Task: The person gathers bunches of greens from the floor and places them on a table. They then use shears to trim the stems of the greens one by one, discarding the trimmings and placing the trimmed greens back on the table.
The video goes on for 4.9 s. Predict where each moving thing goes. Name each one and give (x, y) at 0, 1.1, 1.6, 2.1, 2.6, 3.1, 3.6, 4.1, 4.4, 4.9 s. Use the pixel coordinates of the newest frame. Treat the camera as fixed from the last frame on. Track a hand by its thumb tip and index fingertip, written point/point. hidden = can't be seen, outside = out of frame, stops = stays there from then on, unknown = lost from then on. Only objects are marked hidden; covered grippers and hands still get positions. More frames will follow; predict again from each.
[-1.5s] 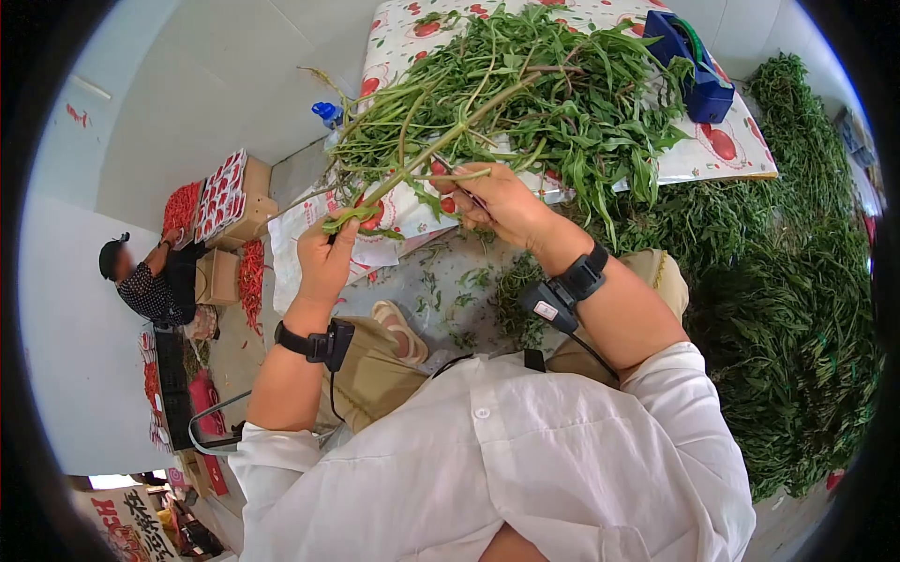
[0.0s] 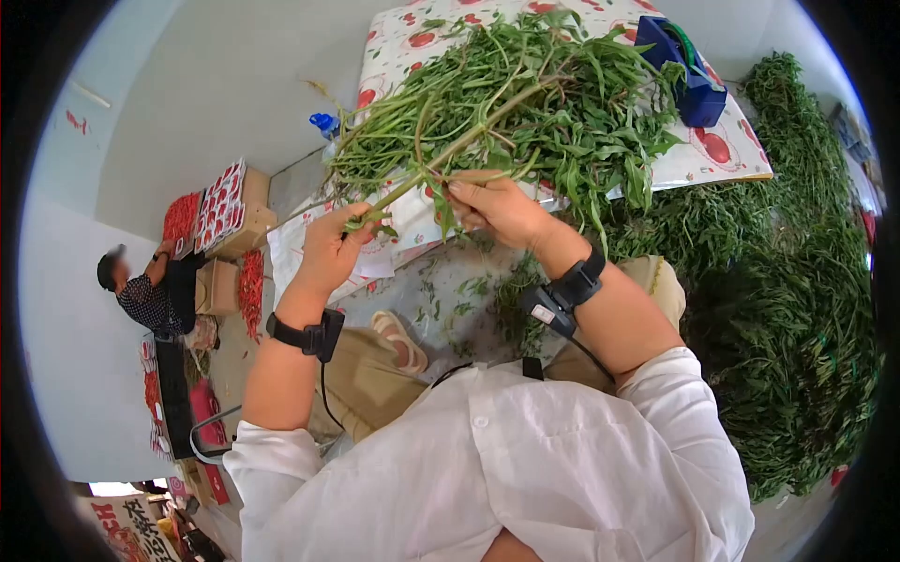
small purple shears: (447, 190) (471, 180) (488, 179) (490, 169) (478, 162) (465, 158) (462, 156) (478, 151) (531, 133) (450, 207)
thick branching green stalk: (422, 174) (425, 173) (391, 204) (354, 258) (338, 294) (333, 301) (332, 299) (326, 283) (329, 272) (379, 212)
left hand: (371, 225)/(374, 213) (392, 206)/(392, 192) (335, 227)/(358, 205) (299, 276)/(319, 256) (289, 304)/(306, 290) (292, 309)/(302, 298) (292, 306)/(299, 297) (285, 297)/(295, 283) (287, 287)/(298, 272) (330, 230)/(346, 212)
right hand: (454, 183)/(444, 197) (476, 177)/(463, 185) (484, 164)/(470, 183) (487, 152)/(476, 173) (473, 145)/(469, 166) (456, 142)/(460, 165) (450, 141)/(455, 162) (465, 128)/(473, 149) (526, 119)/(504, 124) (451, 206)/(455, 221)

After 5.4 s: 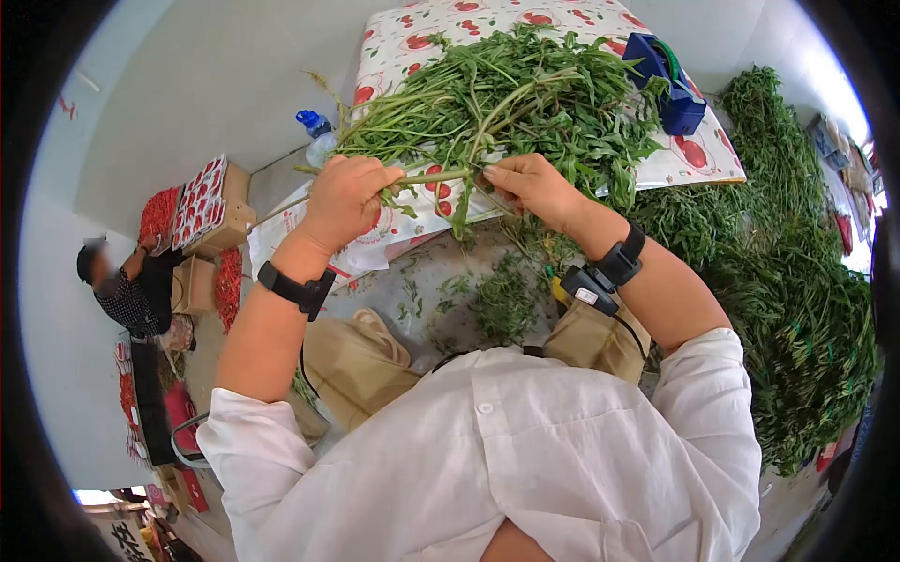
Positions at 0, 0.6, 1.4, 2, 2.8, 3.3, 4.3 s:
small purple shears: (482, 177) (514, 170) (525, 172) (460, 203) (505, 222) (496, 222) (510, 178)
thick branching green stalk: (429, 177) (459, 159) (369, 139) (417, 143) (227, 169) hidden hidden
left hand: (376, 189)/(399, 175) (416, 165)/(438, 152) (352, 180)/(366, 163) (397, 199)/(403, 169) (232, 209)/(226, 198) (240, 215)/(232, 206) (384, 112)/(382, 96)
right hand: (487, 171)/(485, 189) (513, 159)/(506, 174) (526, 183)/(513, 173) (468, 210)/(458, 220) (508, 228)/(494, 236) (500, 228)/(488, 235) (520, 181)/(506, 190)

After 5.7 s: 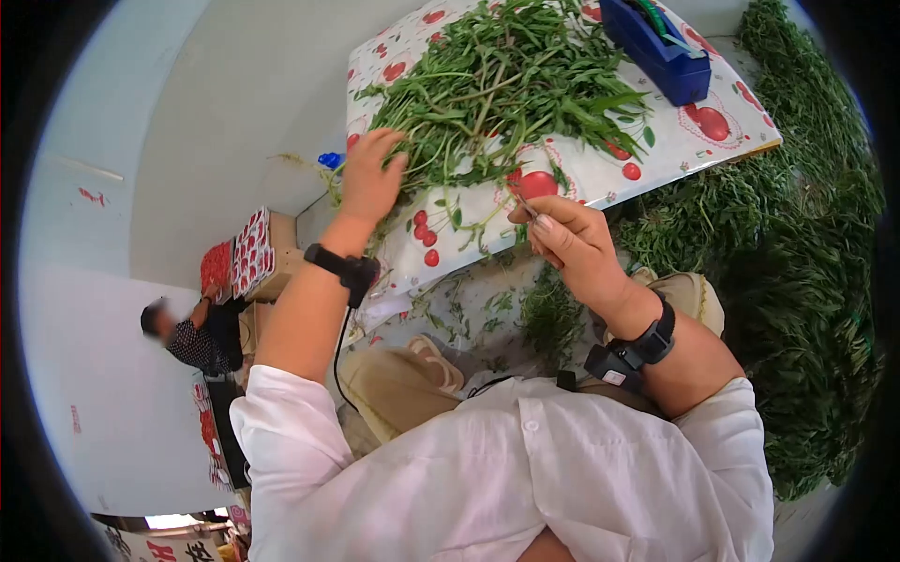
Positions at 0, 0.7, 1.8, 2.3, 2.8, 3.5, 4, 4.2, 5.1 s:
small purple shears: (527, 208) (453, 229) hidden hidden hidden hidden hidden hidden hidden
long curved leafy stalk: hidden (360, 119) (322, 24) (277, 45) (249, 58) (233, 14) (211, 27) (223, 37) (206, 39)
bunch of leafy greens: (492, 91) (309, 177) stops
left hand: (403, 158)/(404, 137) (334, 157)/(336, 161) (247, 61)/(248, 63) (200, 97)/(202, 96) (158, 115)/(160, 107) (133, 76)/(139, 74) (76, 143)/(81, 138) (63, 159)/(70, 152) unknown
right hand: (536, 223)/(515, 220) (458, 241)/(455, 243) (446, 125)/(449, 90) (451, 90)/(475, 46) (483, 85)/(511, 63) (458, 115)/(447, 103) (524, 117)/(492, 102) (528, 112)/(512, 103) (518, 101)/(521, 96)

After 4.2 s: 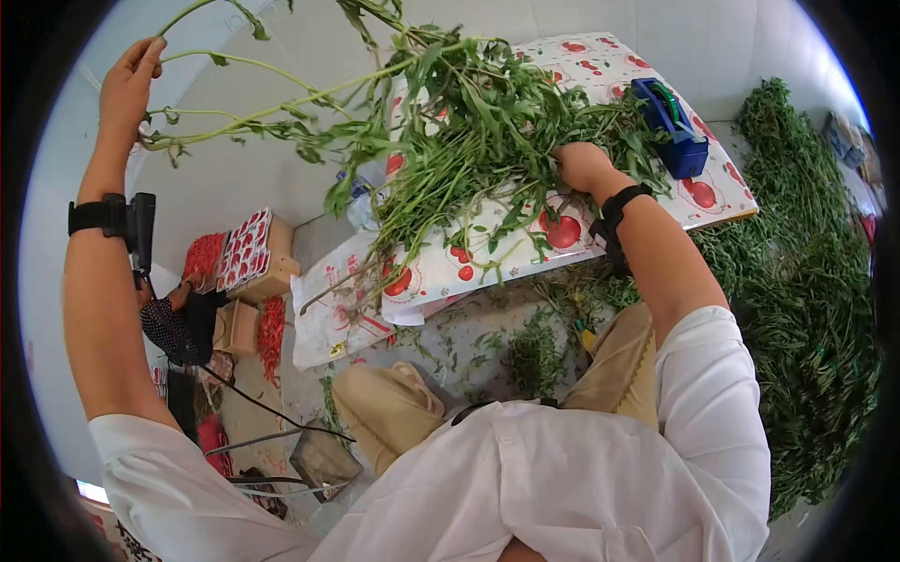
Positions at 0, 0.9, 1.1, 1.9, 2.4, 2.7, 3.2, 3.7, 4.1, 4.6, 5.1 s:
small purple shears: hidden hidden hidden (564, 205) (488, 181) (495, 188) (491, 170) (484, 179) (488, 185) (434, 205) (451, 168)
long curved leafy stalk: (359, 21) (337, 15) (338, 25) outside (428, 42) (437, 70) (426, 81) (422, 81) (418, 88) (415, 119) (415, 140)
left hand: (165, 41)/(166, 42) (119, 50)/(123, 50) (101, 77)/(104, 79) (224, 61)/(232, 66) (322, 126)/(331, 131) (347, 162)/(357, 170) (353, 171)/(361, 176) (349, 172)/(356, 175) (362, 174)/(370, 172) (392, 195)/(399, 174) (417, 211)/(417, 194)
right hand: (567, 168)/(554, 159) (562, 158)/(562, 154) (567, 152)/(562, 134) (562, 211)/(572, 210) (497, 186)/(477, 204) (494, 165)/(474, 180) (490, 145)/(470, 159) (485, 157)/(465, 172) (485, 168)/(473, 183) (430, 204)/(425, 219) (432, 175)/(430, 185)

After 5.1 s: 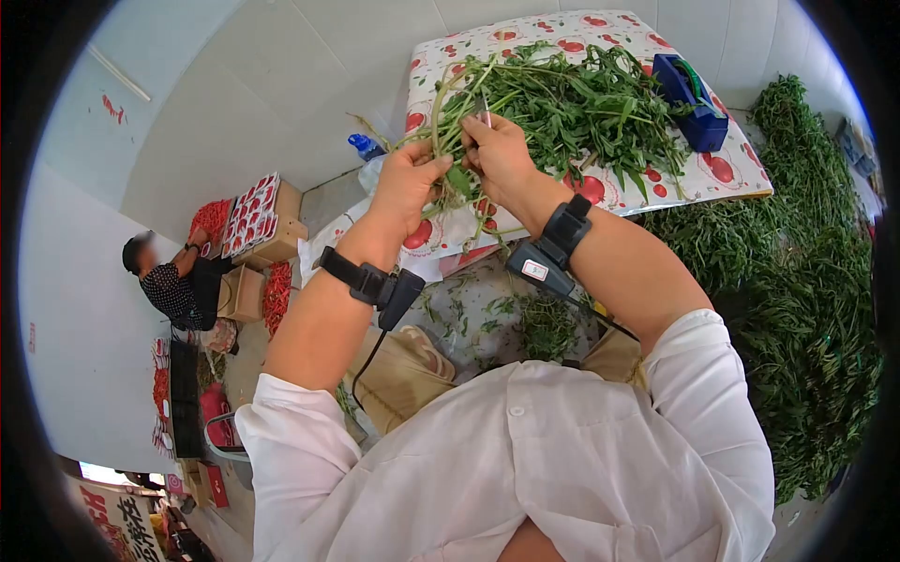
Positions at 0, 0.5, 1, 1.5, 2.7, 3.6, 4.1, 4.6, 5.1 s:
small purple shears: (485, 114) (475, 189) (462, 171) (464, 159) (452, 195) (495, 168) (517, 142) (524, 110) (516, 83)
long curved leafy stalk: (450, 84) (446, 82) (465, 83) (465, 83) (441, 64) (430, 65) (377, 22) (389, 64) (403, 109)
left hand: (450, 154)/(448, 138) (418, 145)/(423, 127) (434, 147)/(423, 118) (434, 146)/(421, 117) (395, 126)/(408, 126) (364, 146)/(381, 143) (270, 166)/(290, 150) (279, 211)/(300, 197) (323, 251)/(329, 249)
right hand: (466, 120)/(464, 129) (476, 174)/(460, 191) (460, 149)/(452, 173) (464, 144)/(461, 168) (457, 182)/(446, 203) (496, 152)/(483, 168) (516, 130)/(504, 145) (510, 112)/(519, 90) (498, 89)/(496, 74)

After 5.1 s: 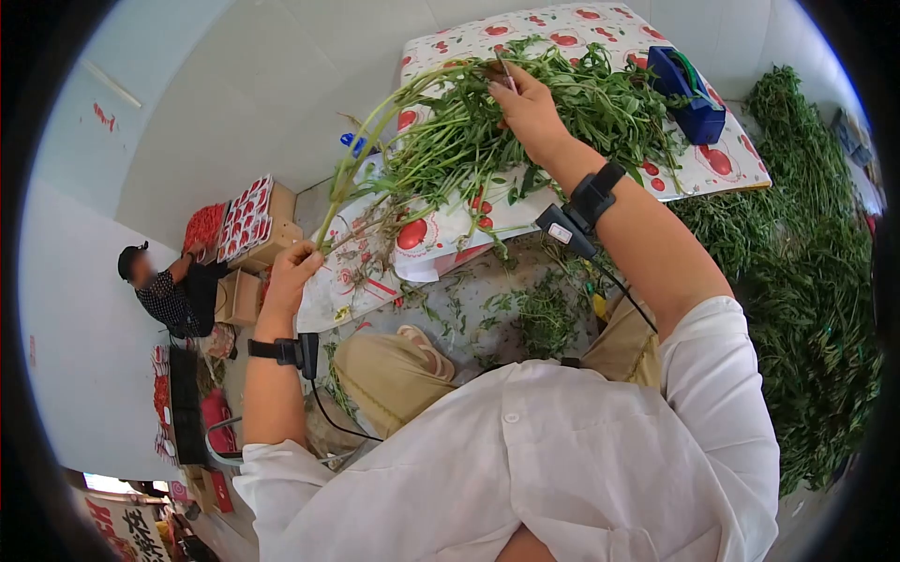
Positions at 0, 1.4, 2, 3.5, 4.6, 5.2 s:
small purple shears: (509, 77) (517, 137) (495, 161) (533, 109) (517, 130) (517, 99)
long curved leafy stalk: (394, 107) (423, 111) (433, 95) (418, 79) hidden (422, 85)
left hand: (316, 255)/(323, 252) (360, 185)/(362, 183) (365, 168)/(379, 165) (365, 137)/(370, 117) unknown
right hand: (491, 84)/(488, 69) (508, 144)/(505, 137) (495, 150)/(480, 164) (535, 102)/(523, 113) (520, 112)/(501, 124) (520, 85)/(502, 96)

